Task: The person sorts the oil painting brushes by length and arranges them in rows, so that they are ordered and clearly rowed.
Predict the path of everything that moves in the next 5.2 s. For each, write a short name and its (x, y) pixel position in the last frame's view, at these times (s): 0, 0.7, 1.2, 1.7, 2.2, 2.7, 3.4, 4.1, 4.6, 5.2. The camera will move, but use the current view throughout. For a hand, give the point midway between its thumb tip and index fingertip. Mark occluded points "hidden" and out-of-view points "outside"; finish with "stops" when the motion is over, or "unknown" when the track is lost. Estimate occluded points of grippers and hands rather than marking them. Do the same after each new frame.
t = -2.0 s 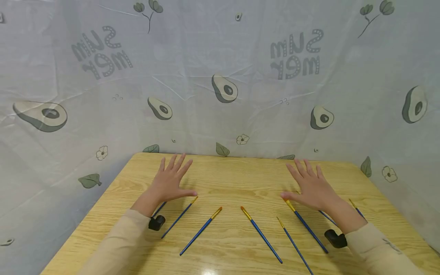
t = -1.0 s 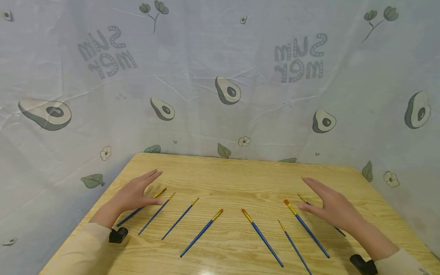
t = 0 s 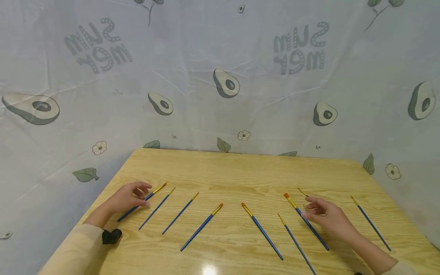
blue wide flat paintbrush: (142, 202) (143, 203) (142, 202) (143, 201) (143, 201) (143, 199) (148, 194) (168, 183) (187, 176) (207, 170)
blue wide flat paintbrush: (307, 222) (306, 221) (307, 221) (307, 221) (306, 220) (306, 220) (306, 214) (290, 197) (272, 185) (262, 175)
left hand: (156, 195) (156, 198) (156, 197) (156, 197) (157, 197) (157, 196) (160, 190) (178, 178) (196, 169) (213, 164)
right hand: (307, 206) (302, 213) (301, 213) (302, 213) (301, 213) (301, 213) (303, 207) (290, 190) (274, 178) (264, 169)

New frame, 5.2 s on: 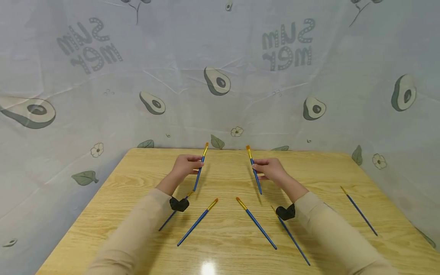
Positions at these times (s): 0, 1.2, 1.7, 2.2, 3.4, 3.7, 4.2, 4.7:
blue wide flat paintbrush: (201, 167) (224, 165) (226, 166) stops
blue wide flat paintbrush: (254, 170) (243, 166) (242, 168) (241, 168) stops
left hand: (207, 161) (230, 161) (231, 162) stops
right hand: (257, 163) (247, 161) (245, 163) (245, 164) stops

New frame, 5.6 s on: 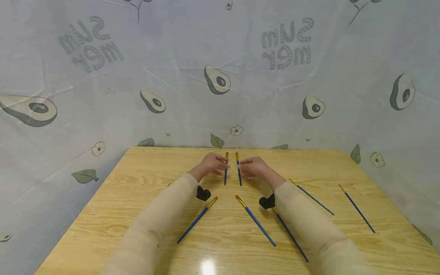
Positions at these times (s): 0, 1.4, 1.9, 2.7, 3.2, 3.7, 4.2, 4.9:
left hand: (233, 163) (214, 195) (209, 207) (208, 214) stops
right hand: (243, 164) (254, 188) (253, 203) (253, 208) (252, 212) stops

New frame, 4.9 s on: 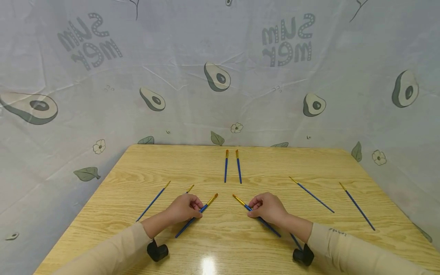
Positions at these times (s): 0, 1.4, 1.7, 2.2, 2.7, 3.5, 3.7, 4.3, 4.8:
blue medium paintbrush: (197, 215) (204, 185) (207, 176) (213, 165) (212, 160) (213, 163) stops
blue medium paintbrush: (256, 215) (257, 188) (257, 179) (255, 168) (256, 163) (253, 164) stops
left hand: (206, 212) (211, 180) (213, 171) (218, 161) (218, 155) (219, 159) stops
right hand: (253, 212) (256, 181) (256, 173) (256, 162) (257, 157) (255, 158) stops

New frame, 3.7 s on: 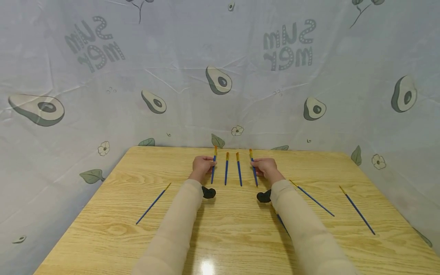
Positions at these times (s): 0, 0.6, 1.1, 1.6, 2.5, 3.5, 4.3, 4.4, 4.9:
left hand: (219, 162) (219, 162) (220, 162) (220, 163) (220, 163) (221, 160) (218, 154) (218, 155) (208, 167)

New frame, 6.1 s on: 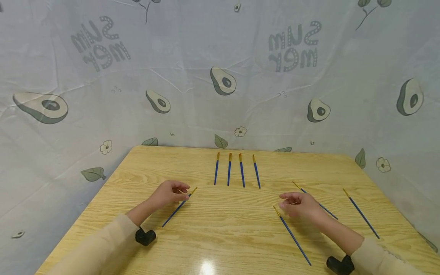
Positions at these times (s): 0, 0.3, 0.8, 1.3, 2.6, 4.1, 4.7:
thin blue paintbrush: (179, 207) (179, 207) (184, 202) (186, 202) (185, 202) (197, 199) (206, 206)
thin blue paintbrush: (292, 235) (292, 235) (293, 236) (292, 236) (295, 231) (290, 226) (279, 221)
left hand: (193, 192) (193, 194) (194, 197) (195, 198) (194, 197) (201, 196) (211, 199)
right hand: (283, 201) (284, 208) (284, 215) (283, 221) (285, 221) (280, 213) (272, 207)

